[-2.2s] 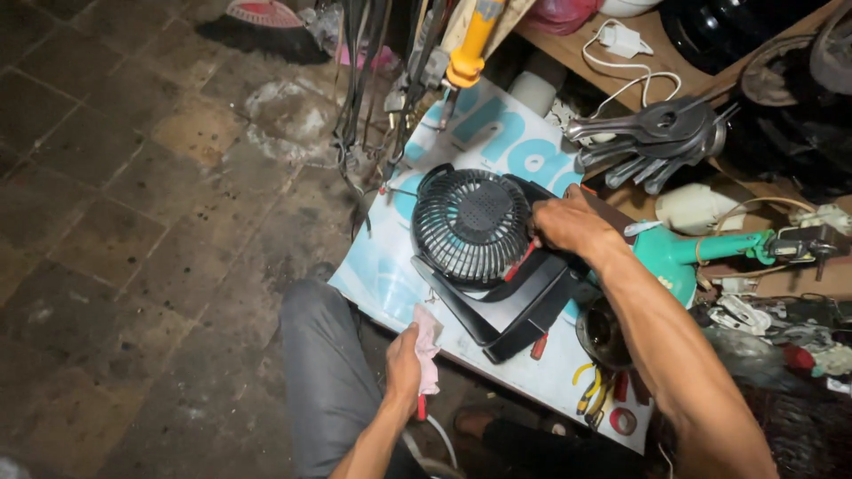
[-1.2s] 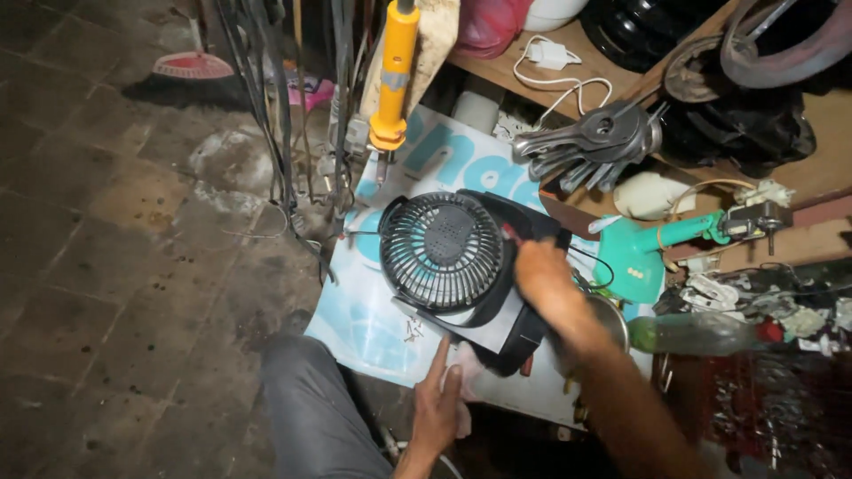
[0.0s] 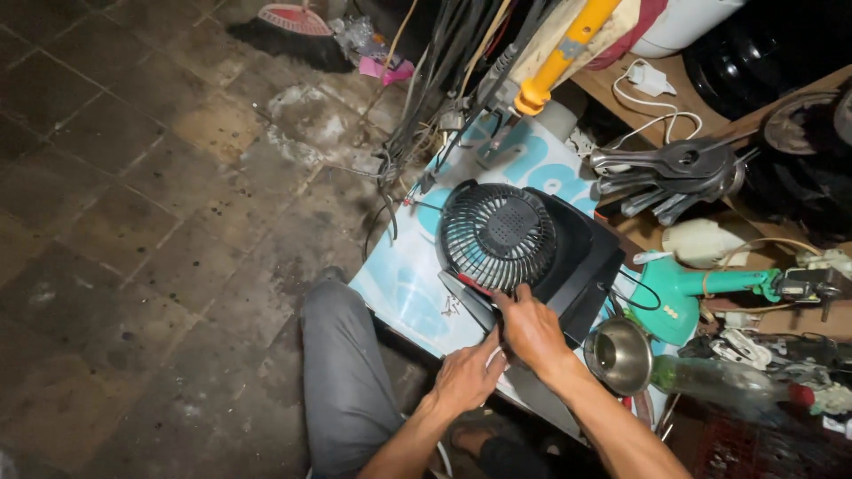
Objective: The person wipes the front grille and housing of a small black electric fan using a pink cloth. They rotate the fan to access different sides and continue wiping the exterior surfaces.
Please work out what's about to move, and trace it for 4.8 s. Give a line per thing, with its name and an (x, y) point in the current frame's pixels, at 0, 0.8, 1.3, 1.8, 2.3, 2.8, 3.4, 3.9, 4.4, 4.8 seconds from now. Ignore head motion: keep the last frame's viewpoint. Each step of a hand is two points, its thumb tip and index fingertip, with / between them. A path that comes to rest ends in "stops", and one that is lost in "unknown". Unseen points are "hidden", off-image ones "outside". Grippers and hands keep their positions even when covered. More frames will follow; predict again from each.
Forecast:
small black electric fan: (524, 255) (526, 262) (526, 264) (531, 261) (533, 259) (531, 260) (534, 271) (534, 271) (526, 265) (529, 264)
pink cloth: (498, 359) (504, 356) (508, 350) (509, 356) (513, 359) (510, 357) (478, 362) (525, 376) (621, 309) (628, 309)
red toothbrush: (481, 287) (493, 305) (526, 287) (554, 272) (579, 219) (555, 240) (609, 364) (619, 382) stops
left hand: (502, 356)/(503, 320) (502, 356)/(504, 319) (507, 355)/(509, 316) (508, 355)/(507, 316) (511, 354)/(506, 316) (511, 355)/(508, 315) (472, 345)/(464, 334) (509, 347)/(527, 355) (470, 186)/(441, 187) (492, 186)/(451, 197)
right hand: (513, 317)/(499, 295) (533, 331)/(513, 306) (582, 290)/(555, 276) (601, 277)/(591, 268) (622, 250)/(601, 246) (581, 257)/(568, 265) (640, 389)/(641, 381) (531, 401)/(533, 377) (585, 294)/(603, 310) (580, 309)/(602, 309)

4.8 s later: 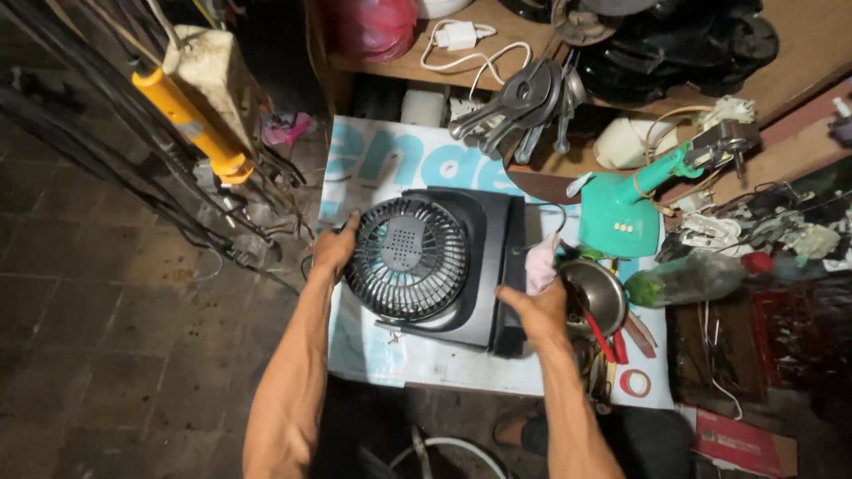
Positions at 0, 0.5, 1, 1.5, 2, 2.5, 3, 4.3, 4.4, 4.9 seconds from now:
small black electric fan: (433, 266) (436, 296) (422, 301) (423, 298) (422, 299) (426, 302) (408, 310) stops
pink cloth: (541, 265) (515, 231) (528, 266) (465, 383) (437, 371) (463, 386) (462, 431) (448, 419) (445, 421) (456, 391)
left hand: (361, 214)/(343, 237) (335, 331)/(354, 352) (329, 331)/(346, 359) (319, 333)/(344, 364) (319, 334)/(333, 342) (317, 339)/(332, 343) (392, 397)/(379, 377) (457, 431)/(461, 415) (452, 425)/(465, 418) (450, 393)/(468, 390)
right hand: (491, 288)/(522, 274) (496, 281)/(505, 237) (538, 285)/(541, 273) (490, 396)/(476, 372) (452, 377)/(454, 369) (484, 392)/(481, 385) (488, 452)/(490, 415) (474, 459)/(466, 425) (467, 467)/(462, 432) (469, 413)/(466, 389)

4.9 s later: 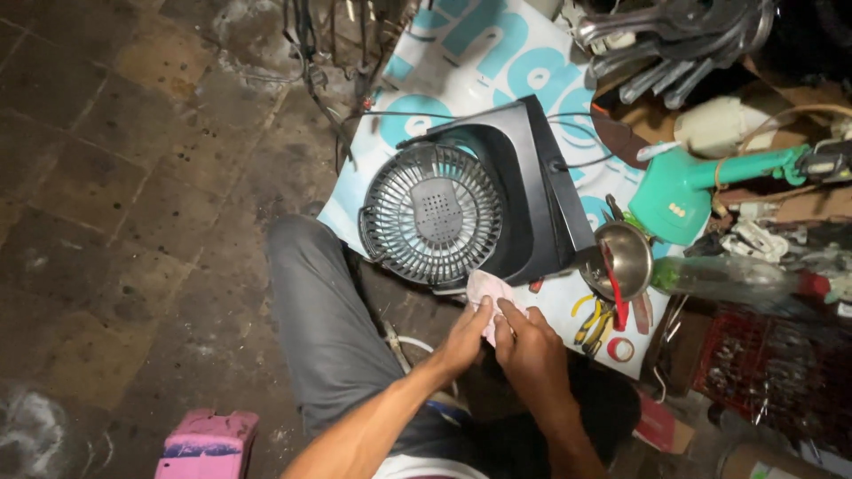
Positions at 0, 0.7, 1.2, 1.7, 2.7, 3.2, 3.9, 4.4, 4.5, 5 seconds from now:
small black electric fan: (467, 204) (471, 204) (464, 204) (459, 202) (492, 202) (503, 202) (502, 195) (504, 196) (503, 192) (508, 198)
pink cloth: (490, 298) (482, 288) (481, 284) (523, 261) (632, 197) (637, 194) (514, 295) (505, 290) (517, 299) (507, 298)
left hand: (485, 298)/(495, 302) (455, 285)/(443, 285) (457, 280)/(445, 284) (398, 255)/(366, 264) (430, 214)/(401, 201) (410, 224)/(412, 207) (411, 221)/(414, 202) (415, 220)/(413, 202) (413, 216)/(412, 200) (420, 219)/(409, 205)
right hand: (502, 321)/(501, 299) (482, 306)/(486, 294) (488, 285)/(486, 282) (547, 277)/(549, 258) (629, 220)/(646, 210) (643, 209)/(658, 198) (521, 320)/(521, 297) (508, 316)/(511, 291) (519, 323)/(520, 302) (508, 316)/(509, 297)

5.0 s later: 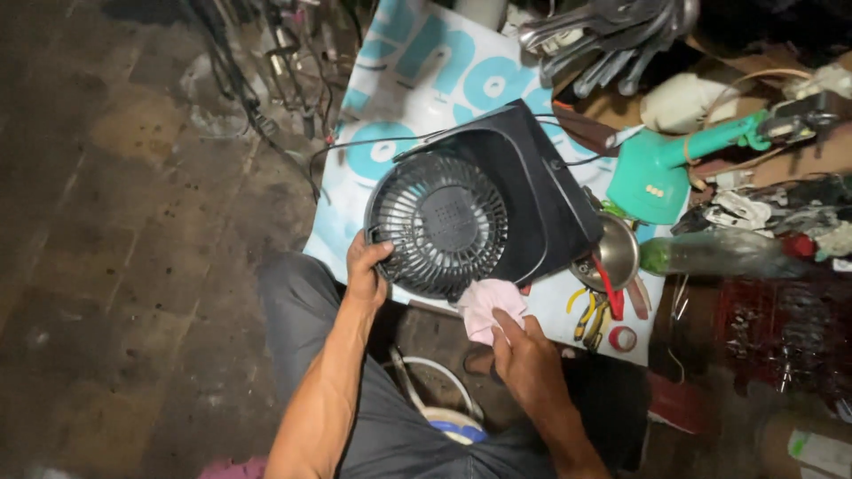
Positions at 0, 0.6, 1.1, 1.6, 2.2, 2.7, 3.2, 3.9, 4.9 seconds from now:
pink cloth: (490, 307) (489, 286) (489, 310) (483, 308) (481, 315) (480, 300) (476, 293) (489, 296) (456, 295)
right hand: (493, 325)/(492, 306) (482, 307)/(493, 266) (507, 334)/(511, 327) (494, 323)/(498, 315) (491, 338)/(499, 321) (490, 315)/(493, 302) (495, 294)/(498, 300) (505, 309)/(512, 314) (475, 297)/(483, 299)

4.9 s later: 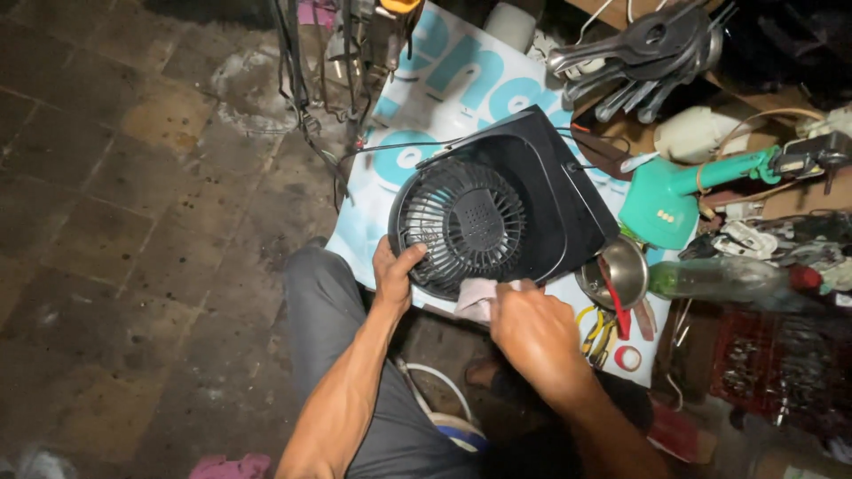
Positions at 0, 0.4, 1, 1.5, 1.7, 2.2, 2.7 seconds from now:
pink cloth: (477, 298) (450, 301) (454, 297) (438, 294) (471, 284) (437, 280) (436, 277)
right hand: (496, 301)/(501, 305) (473, 305)/(477, 310) (480, 307)/(477, 302) (460, 297)/(465, 296) (487, 301)/(498, 296) (458, 284)/(463, 285) (459, 277)/(468, 282)

